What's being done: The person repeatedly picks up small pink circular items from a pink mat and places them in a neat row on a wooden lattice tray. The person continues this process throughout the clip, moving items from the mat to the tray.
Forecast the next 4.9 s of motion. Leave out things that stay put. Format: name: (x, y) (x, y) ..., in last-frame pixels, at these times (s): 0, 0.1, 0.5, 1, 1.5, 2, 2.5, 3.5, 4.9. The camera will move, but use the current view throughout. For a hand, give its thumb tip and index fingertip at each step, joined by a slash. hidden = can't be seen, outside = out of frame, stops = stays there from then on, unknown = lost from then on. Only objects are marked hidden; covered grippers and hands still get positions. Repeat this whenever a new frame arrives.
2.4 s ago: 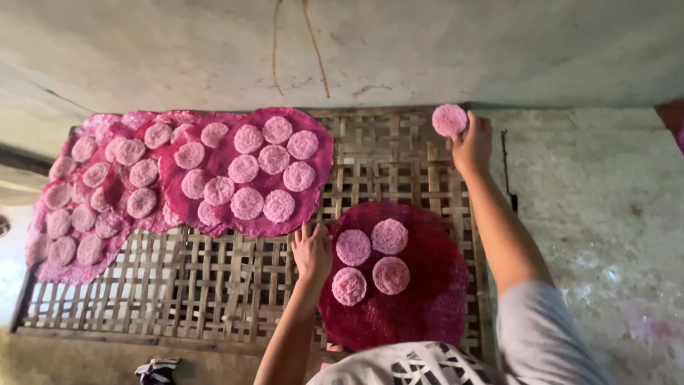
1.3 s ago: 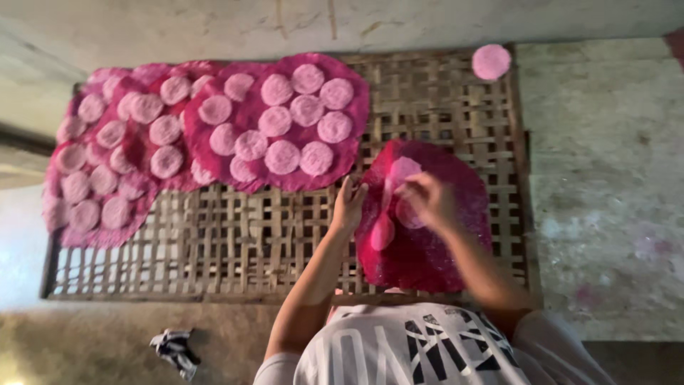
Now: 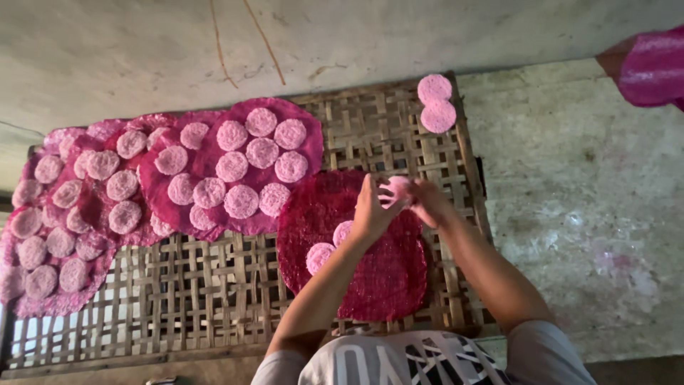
dark red round mat: (353, 246) (353, 246) (353, 246) (353, 246) (353, 246) (353, 246) (353, 246) (353, 246) (550, 210)
pink disc: (398, 190) (412, 174) (442, 149) (441, 148) (441, 148) (442, 147) (427, 142) stops
pink disc: (345, 233) (345, 233) (349, 245) (405, 212) (446, 173) (451, 175) (446, 174) (431, 169) (431, 169)
pink disc: (322, 259) (322, 259) (322, 259) (322, 259) (323, 270) (326, 273) (324, 270) (440, 208) (437, 195)
left hand: (403, 200)/(384, 181) (386, 213)/(373, 190) (341, 244)/(336, 230) (377, 247)/(368, 230) (321, 265)/(312, 254) (323, 268)/(316, 257) (326, 267)/(320, 254) (317, 239)/(313, 225) (273, 210)/(273, 207)
right hand: (409, 183)/(398, 183) (421, 167)/(418, 166) (446, 147)/(451, 133) (411, 213)/(407, 204) (452, 157)/(459, 141) (449, 136)/(450, 127) (452, 169)/(458, 159) (446, 201)/(451, 187) (572, 232)/(590, 234)

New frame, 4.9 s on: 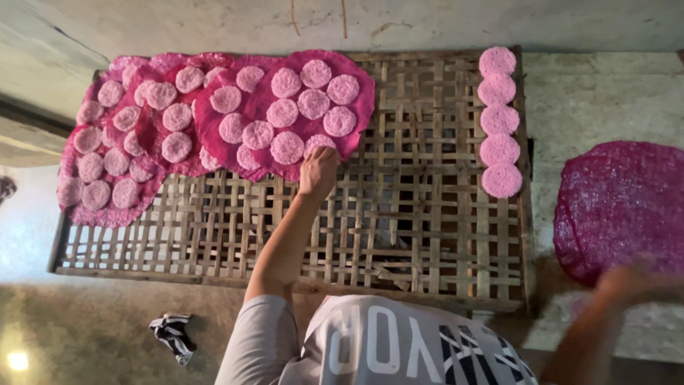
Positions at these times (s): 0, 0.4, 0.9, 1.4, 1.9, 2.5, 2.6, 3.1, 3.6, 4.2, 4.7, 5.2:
dark red round mat: (625, 212) (647, 212) stops
magenta round mat: (307, 113) (328, 132) (340, 132) (381, 183) (391, 183) stops
pink disc: (343, 89) (367, 115) (378, 116) (420, 160) (506, 209) (512, 200) stops
pink disc: (315, 74) (344, 92) (355, 93) (395, 142) (387, 148) (467, 210) (477, 223) (539, 240) (554, 222) stops
pink disc: (339, 121) (356, 147) (366, 146) (416, 199) (432, 204) (432, 204) (432, 204) (404, 206) (460, 257) (514, 269) (523, 276) (523, 276)
pink disc: (285, 82) (313, 93) (321, 95) (363, 145) (366, 145) (366, 145) (366, 145) (366, 145) (366, 145) (352, 143) (473, 130) (496, 51)
pink disc: (313, 104) (334, 122) (346, 123) (391, 173) (399, 178) (399, 178) (399, 178) (399, 178) (399, 178) (399, 178) (399, 178) (379, 137)
pink disc: (282, 112) (302, 123) (312, 125) (355, 179) (358, 174) stops
pink disc: (320, 148) (329, 172) (342, 172) (389, 224) (393, 229) stops
pink disc: (286, 148) (298, 160) (310, 161) (356, 218) stops
pink disc: (258, 135) (272, 139) (283, 142) (327, 196) stops
left hand: (335, 163)/(336, 160) (356, 208)/(360, 197) (355, 195)/(358, 186) (407, 244)/(404, 234) (388, 153)/(380, 130) (443, 211)/(437, 194) (436, 220)/(438, 195) (385, 202)/(386, 188) (400, 201)/(399, 185) (363, 172)/(360, 163) (372, 165)/(356, 144) (361, 155)/(349, 145)
right hand: (660, 236)/(678, 241) (442, 170)/(445, 161) (372, 130)/(373, 119) (423, 163)/(426, 159) (516, 211)/(530, 205) (469, 213)/(459, 207) (472, 225)/(466, 216) (520, 236)/(533, 223) (464, 260)/(462, 252) (520, 272)/(543, 262) (474, 138)/(474, 130) (501, 49)/(507, 35)

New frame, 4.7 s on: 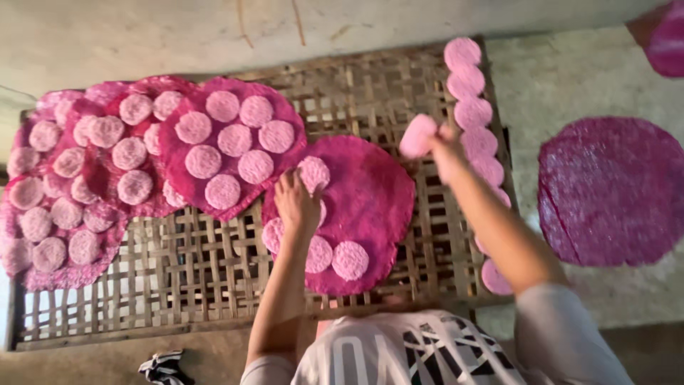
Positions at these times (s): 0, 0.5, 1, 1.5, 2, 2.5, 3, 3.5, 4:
pink disc: (419, 136) (429, 52) (427, 65) stops
pink disc: (313, 173) (323, 171) (386, 139) (434, 89) stops
pink disc: (304, 207) (304, 207) (304, 207) (316, 208) (384, 159) (432, 119) (440, 119) stops
pink disc: (349, 260) (349, 260) (349, 260) (349, 260) (349, 260) (349, 264) (402, 198) (430, 149) (458, 144)
pink disc: (316, 255) (316, 255) (316, 255) (316, 255) (316, 255) (316, 255) (317, 254) (318, 254) (411, 211)
left hand: (325, 188)/(306, 170) (317, 176)/(303, 169) (364, 169)/(350, 154) (314, 219)/(300, 203) (368, 222)/(356, 202) (349, 261)/(341, 247) (346, 236)/(332, 216) (317, 252)/(310, 240) (313, 217)/(302, 203)
right hand: (425, 140)/(424, 132) (435, 49)/(438, 35) (391, 131)/(384, 128) (441, 81)/(441, 68) (395, 162)/(390, 158) (439, 119)/(447, 110) (415, 189)/(410, 184) (444, 142)/(447, 128) (420, 193)/(416, 184)

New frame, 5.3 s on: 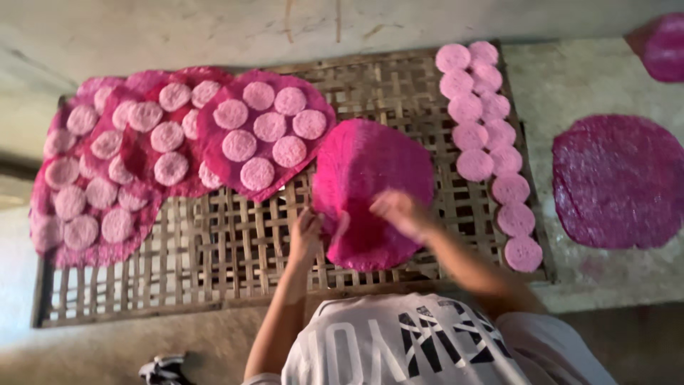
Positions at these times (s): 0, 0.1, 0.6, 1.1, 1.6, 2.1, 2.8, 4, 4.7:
magenta round mat: (372, 195) (388, 195) (355, 197) (390, 189) (589, 174) (600, 186) stops
magenta mat with a straight edge: (266, 133) (266, 133) (266, 133) (266, 133) (266, 133) (246, 136) (320, 216) stops
pink disc: hidden hidden (478, 181) (464, 197) stops
pink disc: (309, 124) (309, 124) (309, 124) (309, 124) (309, 124) (290, 131) (367, 187) (475, 224) (478, 225)
pink disc: (290, 151) (290, 151) (290, 151) (290, 151) (290, 151) (270, 156) (361, 224) (354, 224) (480, 258)
pink disc: (259, 95) (259, 95) (259, 95) (259, 95) (259, 95) (238, 105) (292, 184) (292, 184) (278, 178)
pink disc: (290, 101) (290, 101) (290, 101) (290, 101) (290, 101) (262, 113) (322, 179) stops
pink disc: (269, 126) (269, 126) (269, 126) (269, 126) (269, 126) (247, 136) hidden (324, 209) (324, 209)
pink disc: (231, 113) (231, 113) (231, 113) (231, 113) (231, 113) (206, 123) (278, 217) stops
pink disc: (238, 145) (238, 145) (238, 145) (238, 145) (238, 145) (213, 153) hidden (306, 244) (306, 244)
pink disc: (256, 173) (256, 173) (256, 173) (256, 173) (256, 173) (234, 179) (338, 264) stops
left hand: (320, 216)/(326, 216) (334, 216)/(339, 216) (292, 211)/(294, 208) (389, 222)/(391, 206) (319, 228)/(313, 219) (272, 184)/(273, 174) (363, 194)/(356, 172) (360, 221)/(359, 223) (311, 167)/(301, 150)
right hand: (383, 199)/(380, 198) (365, 221)/(359, 218) (482, 179)/(486, 169) (407, 201)/(411, 189) (646, 191)/(666, 176) (513, 214)/(537, 202) (418, 229)/(422, 219) (444, 237)/(451, 227) (491, 260)/(501, 250)

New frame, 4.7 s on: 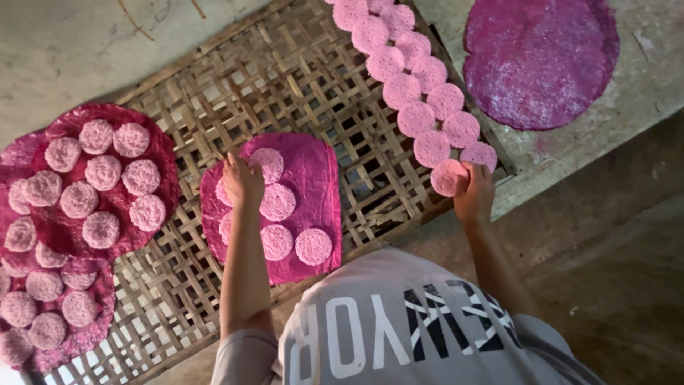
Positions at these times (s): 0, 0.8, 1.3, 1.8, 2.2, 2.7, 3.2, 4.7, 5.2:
pink disc: (449, 178) hidden hidden hidden hidden (421, 174) stops
pink disc: (228, 190) (330, 37) outside (289, 4) stops
pink disc: (267, 165) (267, 165) (229, 166) (305, 50) (316, 26) (297, 31) stops
pink disc: (277, 202) (277, 202) (277, 202) (277, 202) (284, 199) (319, 107) (334, 50) (304, 55) (304, 55)
pink disc: (240, 227) (240, 227) (240, 227) (240, 227) (240, 227) (240, 227) (254, 227) (317, 76) (317, 76)
pink disc: (275, 242) (275, 242) (275, 242) (275, 242) (275, 242) (275, 242) (275, 242) (342, 115) (328, 101)
left hand: (256, 165)/(238, 153) (265, 201)/(232, 186) (249, 182)/(245, 185) (289, 185)/(265, 171) (291, 211)/(279, 206) (281, 194)/(267, 183) (260, 230)/(253, 231) (315, 245)/(295, 226) (316, 243)/(303, 232)
right hand: (459, 175)/(464, 161) (337, 42)/(336, 32) (312, 6)/outside (317, 56)/(311, 48) (330, 26)/(319, 8) (332, 108)/(327, 103) (349, 64)/(339, 48) (363, 116)/(360, 107) (355, 137)/(357, 125)

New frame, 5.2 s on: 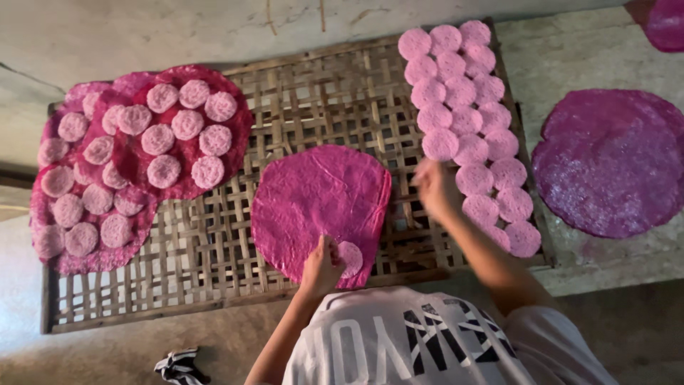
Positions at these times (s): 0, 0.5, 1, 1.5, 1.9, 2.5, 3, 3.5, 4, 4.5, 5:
magenta mat with a straight edge: (321, 216) (321, 216) (322, 210) (565, 114) (646, 158) stops
crimson round mat: (184, 133) (184, 133) (184, 133) (184, 133) (184, 133) (211, 142) (333, 214) stops
pink disc: (347, 259) (427, 186) (486, 174) stops
pink disc: (220, 107) (220, 107) (220, 107) (220, 107) (220, 107) (251, 114) (374, 187) (417, 210) (480, 202) stops
pink disc: (193, 94) (193, 94) (193, 94) (193, 94) (193, 94) (219, 103) (344, 169) (344, 169) (333, 170) (468, 237) (508, 244)
pink disc: (161, 97) (161, 97) (161, 97) (161, 97) (161, 97) (183, 108) (306, 171) stops
pink disc: (187, 124) (187, 124) (187, 124) (187, 124) (187, 124) (210, 134) (344, 210) stops
pink disc: (215, 140) (215, 140) (215, 140) (215, 140) (215, 140) (244, 146) (369, 229) (369, 229) (369, 229) (369, 229) (360, 232)
pink disc: (157, 139) (157, 139) (157, 139) (157, 139) (157, 139) (183, 151) (301, 220) stops
pink disc: (164, 171) (164, 171) (164, 171) (164, 171) (164, 171) (189, 185) (317, 259) stops
pink disc: (134, 119) (134, 119) (134, 119) (134, 119) (134, 119) (155, 132) (277, 195) stops
left hand: (343, 259)/(335, 243) (375, 240)/(364, 214) (363, 235)/(359, 224) (326, 209)/(321, 191) (257, 190)/(241, 173) (266, 169)/(266, 165) (362, 185)/(358, 166) (383, 200)/(379, 181) (330, 170)/(322, 156) (376, 225)/(379, 202) (346, 227)/(347, 214)
right hand: (419, 177)/(426, 167) (430, 186)/(434, 176) (415, 185)/(423, 176) (593, 154)/(606, 145) (600, 173)/(622, 166) (507, 214)/(526, 204) (429, 216)/(431, 205) (427, 207)/(426, 199) (488, 200)/(499, 188) (463, 238)/(464, 230) (497, 241)/(514, 230)

